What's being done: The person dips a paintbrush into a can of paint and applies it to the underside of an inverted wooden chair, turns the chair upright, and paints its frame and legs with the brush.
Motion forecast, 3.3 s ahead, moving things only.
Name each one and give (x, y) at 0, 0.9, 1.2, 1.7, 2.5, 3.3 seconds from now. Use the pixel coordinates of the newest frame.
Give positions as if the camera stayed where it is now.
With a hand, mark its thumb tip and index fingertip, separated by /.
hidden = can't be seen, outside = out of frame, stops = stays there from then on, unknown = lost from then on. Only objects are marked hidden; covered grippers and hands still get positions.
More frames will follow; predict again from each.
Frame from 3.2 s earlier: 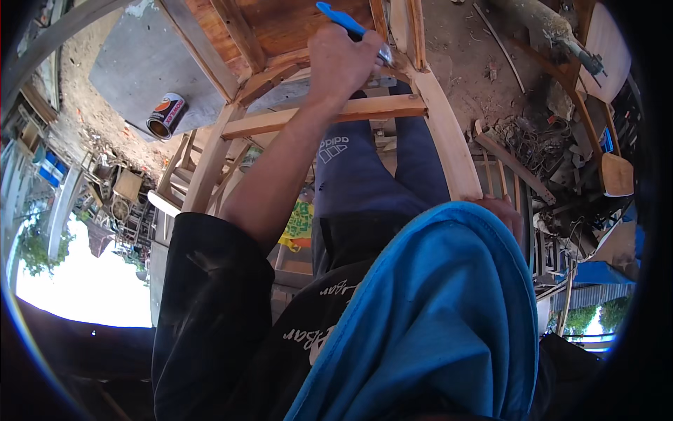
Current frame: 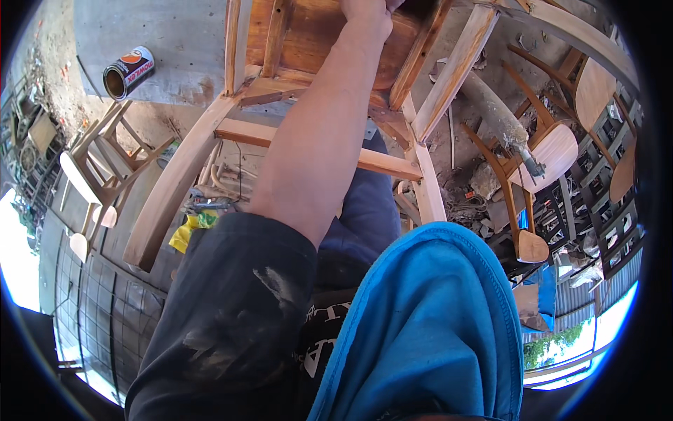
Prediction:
blue-handled paintbrush: hidden hidden (396, 29) (379, 73) (323, 41) (322, 17)
left hand: outside outside (398, 7)/(396, 7) (386, 72)/(386, 73) (315, 36)/(313, 31) (320, 21)/(318, 18)
right hand: (443, 262)/(453, 248) (442, 267)/(452, 256) (442, 267)/(451, 258) (441, 266)/(450, 258) (450, 274)/(470, 255) (463, 273)/(486, 264)

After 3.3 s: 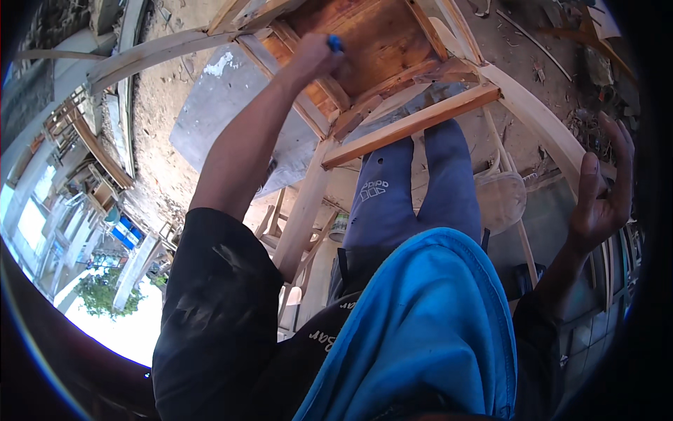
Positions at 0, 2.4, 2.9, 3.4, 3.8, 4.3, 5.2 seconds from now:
blue-handled paintbrush: (336, 48) (347, 79) (209, 185) (246, 196) (243, 210) (235, 207) (247, 197)
left hand: (337, 51)/(337, 51) (355, 75)/(344, 79) (199, 186)/(207, 181) (244, 195)/(245, 194) (232, 221)/(240, 216) (219, 219)/(230, 216) (238, 203)/(245, 201)
right hand: (596, 153)/(608, 119) (614, 149)/(619, 137) unknown

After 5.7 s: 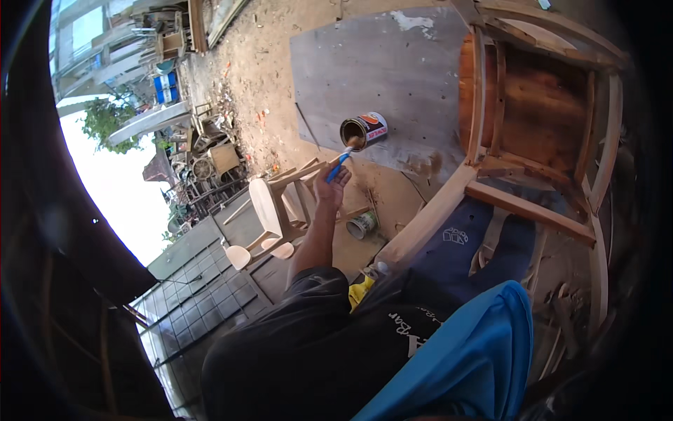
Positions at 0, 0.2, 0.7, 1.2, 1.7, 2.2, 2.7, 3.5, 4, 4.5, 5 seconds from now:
blue-handled paintbrush: (341, 162) (355, 158) (288, 199) (559, 127) (521, 70) (570, 90) (511, 66) (531, 72) (540, 75) (559, 81) (580, 88)
left hand: (325, 164)/(337, 161) (350, 172)/(354, 166) (296, 215)/(296, 202) (555, 143)/(548, 143) (525, 78)/(519, 81) (564, 101)/(559, 98) (524, 76)/(521, 75) (542, 92)/(536, 88) (545, 82)/(541, 79) (572, 85)/(569, 81) (580, 95)/(575, 92)

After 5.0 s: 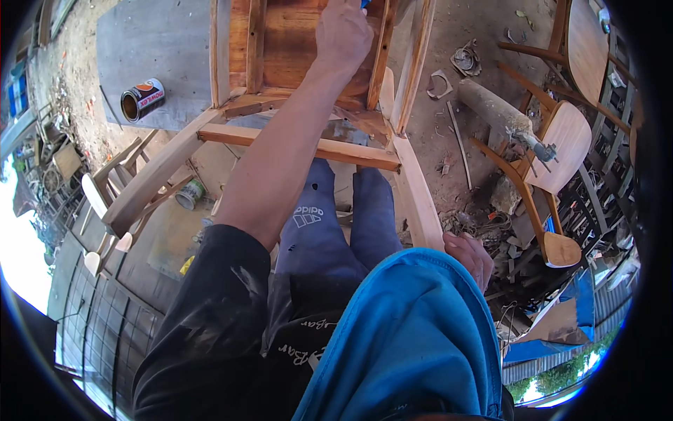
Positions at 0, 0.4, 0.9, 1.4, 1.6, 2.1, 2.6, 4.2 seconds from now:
blue-handled paintbrush: (365, 4) (381, 2) (359, 5) outside (266, 12) outside outside outside
left hand: (363, 10)/(359, 10) (374, 10)/(371, 7) (357, 8)/(354, 9) (327, 9)/(323, 7) (277, 26)/(275, 22) (269, 3)/(270, 4) (293, 0)/(299, 5) outside

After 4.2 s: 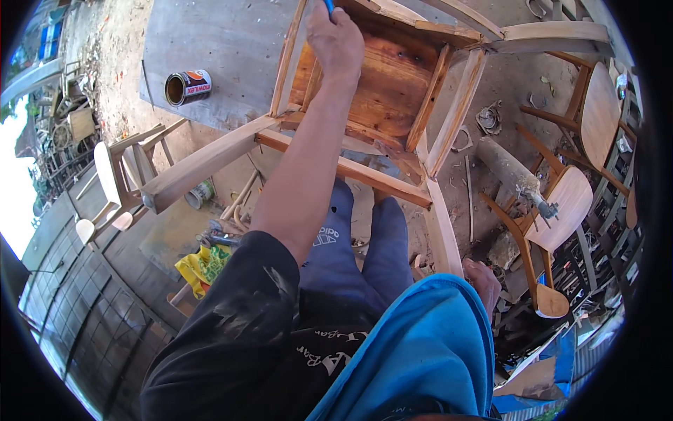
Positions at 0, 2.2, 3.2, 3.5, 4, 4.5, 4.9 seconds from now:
blue-handled paintbrush: (329, 6) (360, 21) (446, 55) (469, 65) (453, 64) (481, 55) (467, 37)
left hand: (338, 12)/(338, 13) (371, 32)/(367, 31) (442, 70)/(440, 60) (455, 78)/(455, 67) (450, 83)/(444, 61) (492, 62)/(487, 47) (484, 60)/(480, 44)
right hand: (457, 279)/(467, 266) (441, 281)/(469, 269) (453, 286)/(466, 269) (454, 289)/(467, 270) (451, 287)/(465, 270) (448, 285)/(464, 269) (446, 284)/(462, 268)

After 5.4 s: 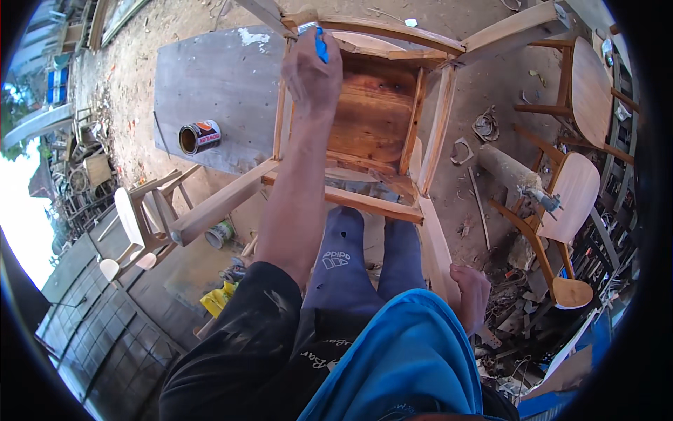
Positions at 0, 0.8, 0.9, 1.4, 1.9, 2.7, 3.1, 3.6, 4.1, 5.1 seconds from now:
blue-handled paintbrush: (314, 38) (315, 141) (315, 154) (316, 216) (285, 205) (296, 118) (306, 135) (398, 179) (403, 169) (385, 181)
left hand: (336, 36)/(328, 32) (378, 34)/(371, 38) (393, 49)/(387, 61) (297, 215)/(308, 203) (286, 201)/(293, 193) (301, 139)/(286, 134) (310, 147)/(294, 143) (402, 169)/(395, 181) (411, 167)/(400, 179) (379, 191)/(365, 181)
right hand: (437, 288)/(456, 273) (441, 291)/(453, 274) (443, 294)/(455, 276) (441, 292)/(454, 276) (441, 285)/(463, 269) (433, 302)/(463, 277) (429, 306)/(460, 278) (432, 295)/(462, 275) (447, 285)/(472, 271) (467, 283)/(484, 273)

